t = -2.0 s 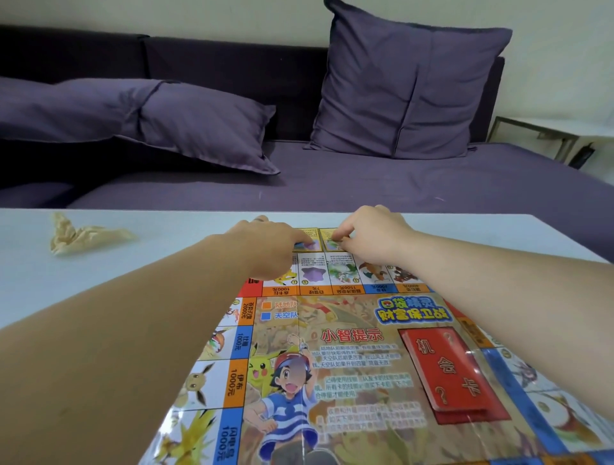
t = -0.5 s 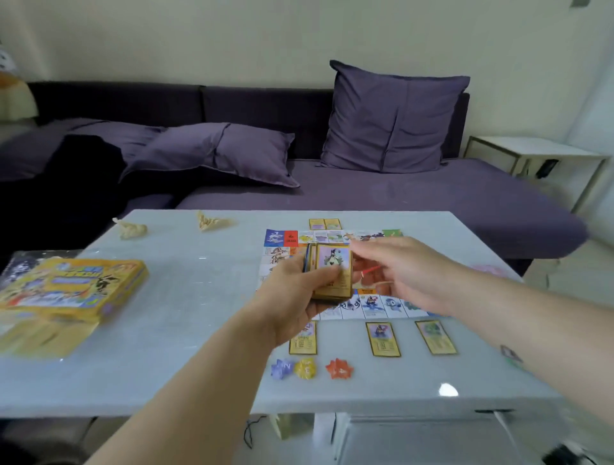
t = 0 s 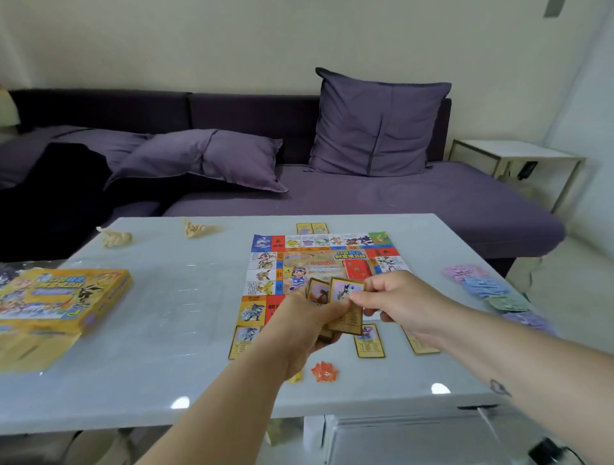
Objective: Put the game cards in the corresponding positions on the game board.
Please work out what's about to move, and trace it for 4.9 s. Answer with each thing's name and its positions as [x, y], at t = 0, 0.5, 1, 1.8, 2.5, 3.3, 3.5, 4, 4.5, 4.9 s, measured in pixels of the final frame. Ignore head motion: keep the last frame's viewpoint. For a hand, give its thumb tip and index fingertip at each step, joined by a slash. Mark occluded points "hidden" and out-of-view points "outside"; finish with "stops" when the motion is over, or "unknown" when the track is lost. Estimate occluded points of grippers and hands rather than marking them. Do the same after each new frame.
stack of game cards: [319, 302] [354, 283] [356, 274] [354, 276] [363, 277] [365, 304] [349, 291] [322, 248] [308, 205] [314, 216]
yellow card with green and white creature: [346, 306] [389, 277] [424, 251] [414, 259] stops
yellow card with dark red creature: hidden [355, 281] [357, 270] [354, 273] [364, 273] [387, 305] [386, 298] [353, 245] [348, 216] [348, 225]
yellow Eevee card: hidden hidden hidden hidden hidden hidden [350, 288] [322, 246] hidden hidden
left hand: [352, 300]/[349, 294] [378, 278]/[372, 277] [363, 260]/[369, 258] [360, 265]/[365, 260] [369, 274]/[374, 266] [392, 308]/[388, 301] [375, 289]/[371, 288] [346, 246]/[338, 244] [307, 205]/[312, 198] [308, 219]/[317, 210]
right hand: [346, 297]/[357, 308] [386, 284]/[382, 282] [425, 249]/[430, 240] [426, 262]/[403, 261] [422, 250]/[409, 244] [384, 301]/[389, 307] [382, 292]/[374, 293] [352, 249]/[351, 248] [347, 209]/[348, 202] [347, 220]/[346, 214]

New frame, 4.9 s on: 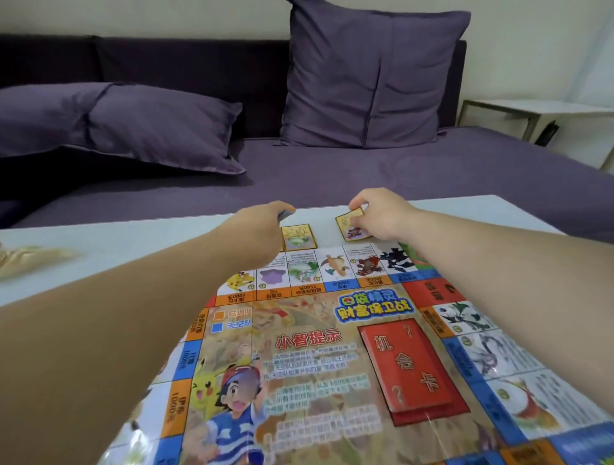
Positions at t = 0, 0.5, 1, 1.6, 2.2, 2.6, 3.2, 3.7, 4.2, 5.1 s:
stack of game cards: [284, 214] [284, 204] [342, 275] hidden hidden hidden outside outside hidden hidden
yellow Eevee card: hidden hidden [342, 264] hidden hidden hidden [32, 424] outside outside outside
left hand: [272, 220]/[291, 201] [273, 209]/[295, 189] [367, 250]/[417, 252] unknown
right hand: [350, 216]/[348, 204] [348, 212]/[349, 201] [483, 122]/[428, 163] unknown

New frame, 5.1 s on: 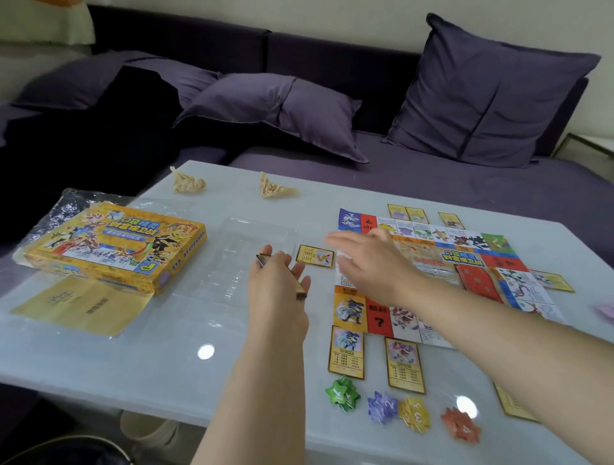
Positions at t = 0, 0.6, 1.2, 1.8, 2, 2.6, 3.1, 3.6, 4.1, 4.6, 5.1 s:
stack of game cards: [278, 275] [428, 322] [449, 336] [386, 276] [320, 257] [284, 246] [281, 251] [303, 248] [327, 252] [290, 241] [353, 240]
yellow card with red and white creature: hidden [420, 314] [461, 343] [417, 299] [383, 235] [320, 231] stops
yellow Pikachu card: hidden hidden hidden [393, 274] [324, 253] [282, 242] [278, 247] [303, 243] [355, 254] [393, 193] [488, 221]
blue Piplup card: hidden hidden hidden hidden hidden hidden hidden hidden [327, 246] [289, 237] [352, 237]
left hand: [281, 255]/[278, 244] [435, 317]/[452, 304] [480, 343]/[470, 297] [417, 275]/[406, 254] [342, 242]/[331, 230] [292, 228]/[282, 220] [287, 235]/[278, 226] [307, 240]/[312, 225] [359, 247]/[353, 242] [318, 226]/[310, 213] [382, 225]/[374, 221]
right hand: [339, 247]/[321, 237] [435, 302]/[426, 287] [474, 324]/[480, 340] [427, 285]/[422, 277] [395, 232]/[392, 226] [323, 222]/[324, 221] [340, 232]/[316, 229] [348, 202]/[327, 201] [354, 243]/[363, 247] [396, 189]/[396, 191] [472, 211]/[460, 204]

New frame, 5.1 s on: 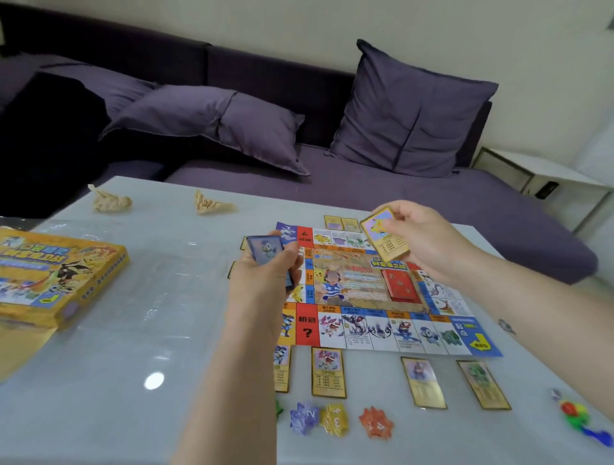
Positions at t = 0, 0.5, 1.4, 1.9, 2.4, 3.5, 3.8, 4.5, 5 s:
stack of game cards: [270, 257] [297, 229] [309, 224] [313, 222] [316, 205] [392, 361] [382, 347] [388, 380] [437, 345]
yellow Pikachu card: [386, 233] [336, 219] [313, 219] stops
blue Piplup card: [269, 254] [300, 225] hidden hidden hidden [417, 365] [409, 353] [418, 387] [489, 379]
left hand: [297, 241]/[289, 237] [321, 224]/[314, 215] [294, 216]/[318, 207] [299, 218]/[322, 218] [305, 204]/[325, 199] [418, 350]/[419, 335] [412, 339]/[406, 329] [419, 374]/[414, 361] [443, 336]/[457, 322]
right hand: [379, 223]/[367, 218] [341, 228]/[345, 213] [348, 216]/[331, 211] [338, 232]/[338, 238] [354, 219]/[345, 222] [425, 329]/[421, 343] [404, 332]/[417, 351] [414, 367]/[411, 376] [477, 362]/[481, 355]

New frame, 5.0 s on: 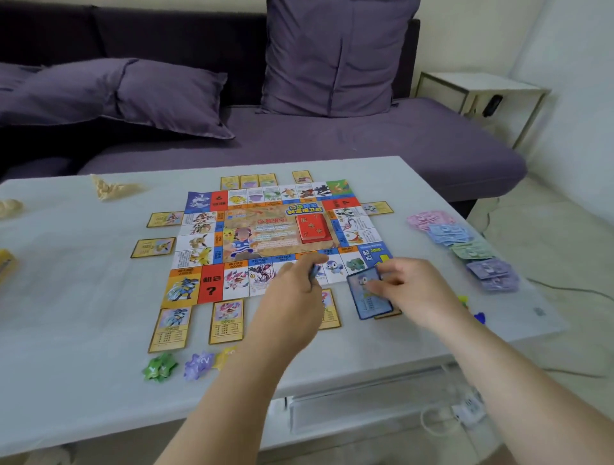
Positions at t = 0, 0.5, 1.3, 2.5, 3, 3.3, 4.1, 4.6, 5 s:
stack of game cards: [313, 273] hidden hidden [255, 285] [230, 302] [223, 310] [226, 329] [230, 300] [266, 319]
blue Piplup card: [369, 292] [352, 304] [349, 304] stops
blue Chandelure card: hidden hidden hidden [255, 284] [237, 303] [239, 309] [255, 317] [287, 302] [281, 318]
left hand: [315, 264]/[332, 248] [320, 318]/[334, 299] [318, 323]/[334, 302] [262, 267]/[272, 254] [247, 293]/[251, 260] [253, 298]/[256, 265] [254, 321]/[246, 310] [228, 293]/[246, 272] [257, 323]/[278, 293]
right hand: [363, 280]/[366, 273] [342, 283]/[353, 265] [353, 322]/[342, 297] [336, 276]/[323, 267] [266, 268]/[263, 273] [242, 279]/[253, 285] [263, 278]/[263, 291] [281, 287]/[287, 268] [277, 287]/[291, 270]

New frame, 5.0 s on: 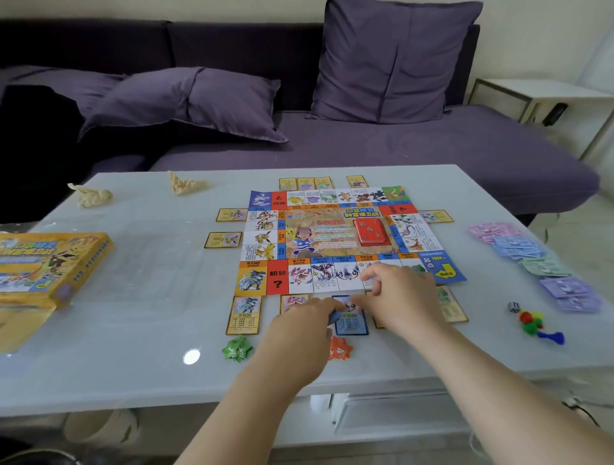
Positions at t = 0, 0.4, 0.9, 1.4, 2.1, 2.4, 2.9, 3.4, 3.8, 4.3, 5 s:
stack of game cards: [334, 315] hidden hidden hidden [354, 299] [357, 321] [272, 272] hidden hidden hidden hidden
blue card with dark winged creature: hidden hidden hidden hidden [358, 297] [374, 319] [369, 277] [328, 309] [324, 312] stops
left hand: [326, 317]/[345, 292] [346, 323]/[364, 299] [359, 319]/[374, 296] [357, 297]/[367, 265] [367, 294]/[381, 273] [386, 316]/[396, 301] [283, 271]/[295, 258] [285, 316]/[305, 285] [282, 319]/[300, 289] stops
right hand: [344, 285]/[357, 270] [390, 321]/[366, 291] [391, 331]/[370, 301] [406, 316]/[385, 285] [400, 274]/[387, 270] [371, 300]/[387, 312] [374, 260]/[370, 271] [316, 288]/[324, 283] [313, 288]/[324, 282] [349, 305]/[311, 299] [339, 316]/[316, 316]

